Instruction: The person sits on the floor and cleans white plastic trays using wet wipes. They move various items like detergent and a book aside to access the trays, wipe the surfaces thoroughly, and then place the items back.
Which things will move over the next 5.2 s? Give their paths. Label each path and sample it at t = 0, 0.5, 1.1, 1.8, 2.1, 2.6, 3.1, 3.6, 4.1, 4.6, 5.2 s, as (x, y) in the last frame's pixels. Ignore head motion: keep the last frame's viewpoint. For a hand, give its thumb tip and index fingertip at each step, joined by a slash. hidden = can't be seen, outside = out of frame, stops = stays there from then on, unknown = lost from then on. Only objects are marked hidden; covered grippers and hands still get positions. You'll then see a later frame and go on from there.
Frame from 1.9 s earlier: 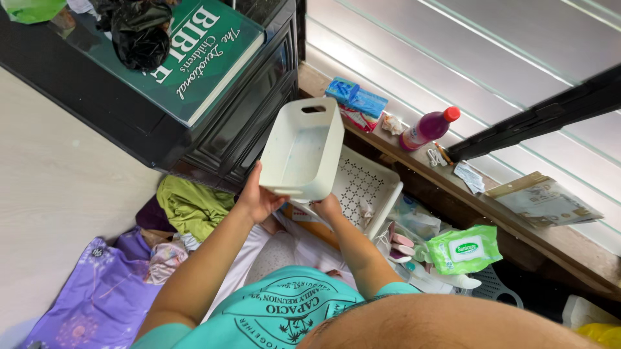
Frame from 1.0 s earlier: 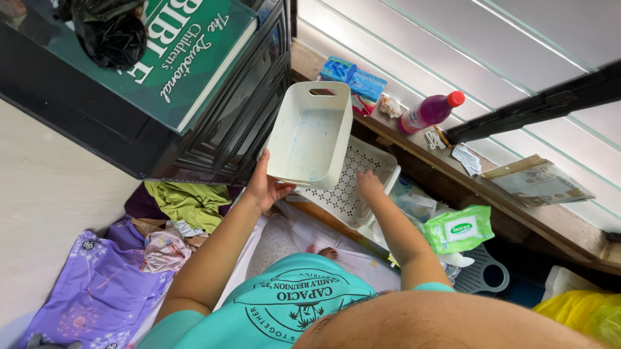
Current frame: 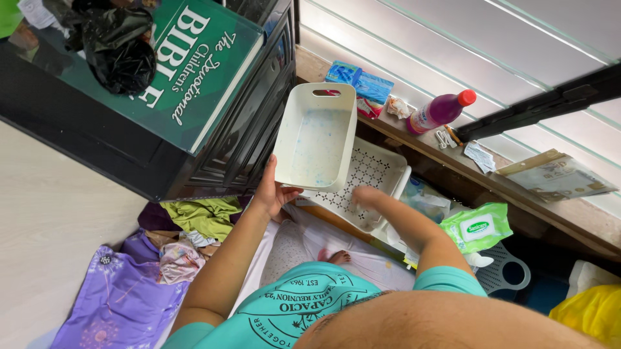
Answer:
white plastic bin with blue stains: (316, 137) (314, 135) (322, 138) (326, 142) (325, 144) (329, 146) (335, 150) (330, 152) stops
left hand: (271, 157)/(295, 165) (270, 155)/(293, 164) (280, 154)/(299, 165) (284, 158)/(303, 168) (284, 160)/(304, 171) (286, 163)/(306, 172) (292, 167)/(311, 175) (287, 169)/(307, 179) stops
right hand: (357, 203)/(352, 202) (341, 200)/(339, 196) (354, 210)/(352, 208) (359, 204)/(359, 201) (355, 216)/(356, 212) (354, 221)/(352, 218) (350, 213)/(345, 207) (334, 197)/(332, 187) (362, 223)/(359, 224) (361, 222)/(356, 220) (355, 188)/(350, 180)

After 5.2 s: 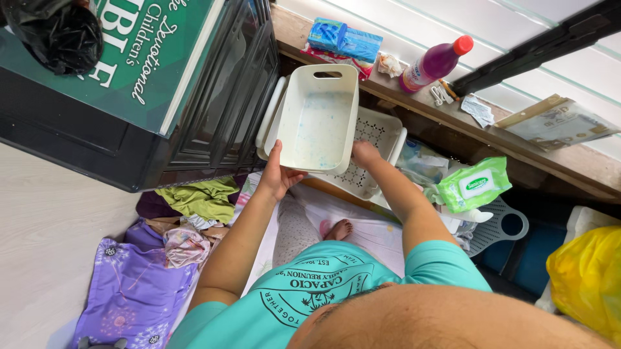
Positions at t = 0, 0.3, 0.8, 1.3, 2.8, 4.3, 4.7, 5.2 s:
white plastic bin with blue stains: (319, 118) (318, 117) (317, 124) (355, 165) (351, 154) stops
small crumpled wet wipe: hidden hidden hidden (421, 182) (408, 201) (487, 194) (421, 131) (386, 55)
left hand: (277, 141)/(299, 150) (277, 139)/(298, 146) (279, 145)/(295, 153) (331, 180)/(322, 179) (321, 165)/(325, 151) (411, 229)/(418, 208) (360, 218)/(358, 199) (332, 194)/(332, 178)
right hand: (351, 157)/(346, 150) (350, 180)/(349, 176) (364, 167)/(363, 164) (416, 186)/(421, 183) (402, 210)/(405, 207) (488, 198)/(490, 195) (423, 134)/(424, 130) (392, 59)/(393, 61)

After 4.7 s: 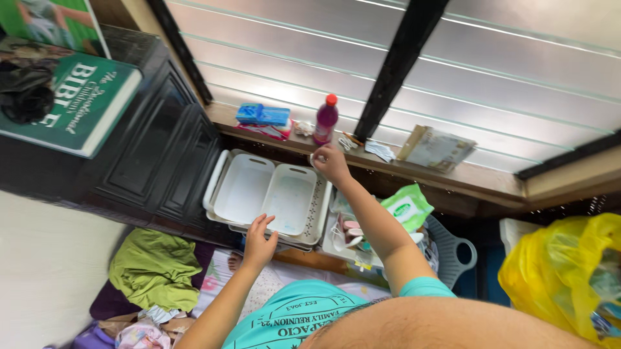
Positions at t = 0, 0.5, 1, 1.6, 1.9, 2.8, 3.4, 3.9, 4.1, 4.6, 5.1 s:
small crumpled wet wipe: (315, 158) (288, 114) hidden hidden hidden hidden hidden hidden hidden hidden hidden
left hand: (276, 233)/(273, 217) (249, 215)/(249, 202) (253, 212)/(256, 201) (339, 236)/(335, 239) outside (446, 269)/(464, 279) (399, 263)/(410, 246) (387, 235)/(390, 244) (372, 218)/(375, 225) (340, 241)/(362, 249) (280, 288)/(285, 285)
right hand: (317, 160)/(317, 157) (292, 117)/(294, 118) (293, 122)/(293, 119) (372, 225)/(361, 223) (422, 254)/(403, 248) (431, 307)/(447, 272) (459, 287)/(428, 255) (399, 281)/(399, 267) (397, 271)/(395, 260) (332, 290)/(329, 265) (300, 307)/(291, 288)

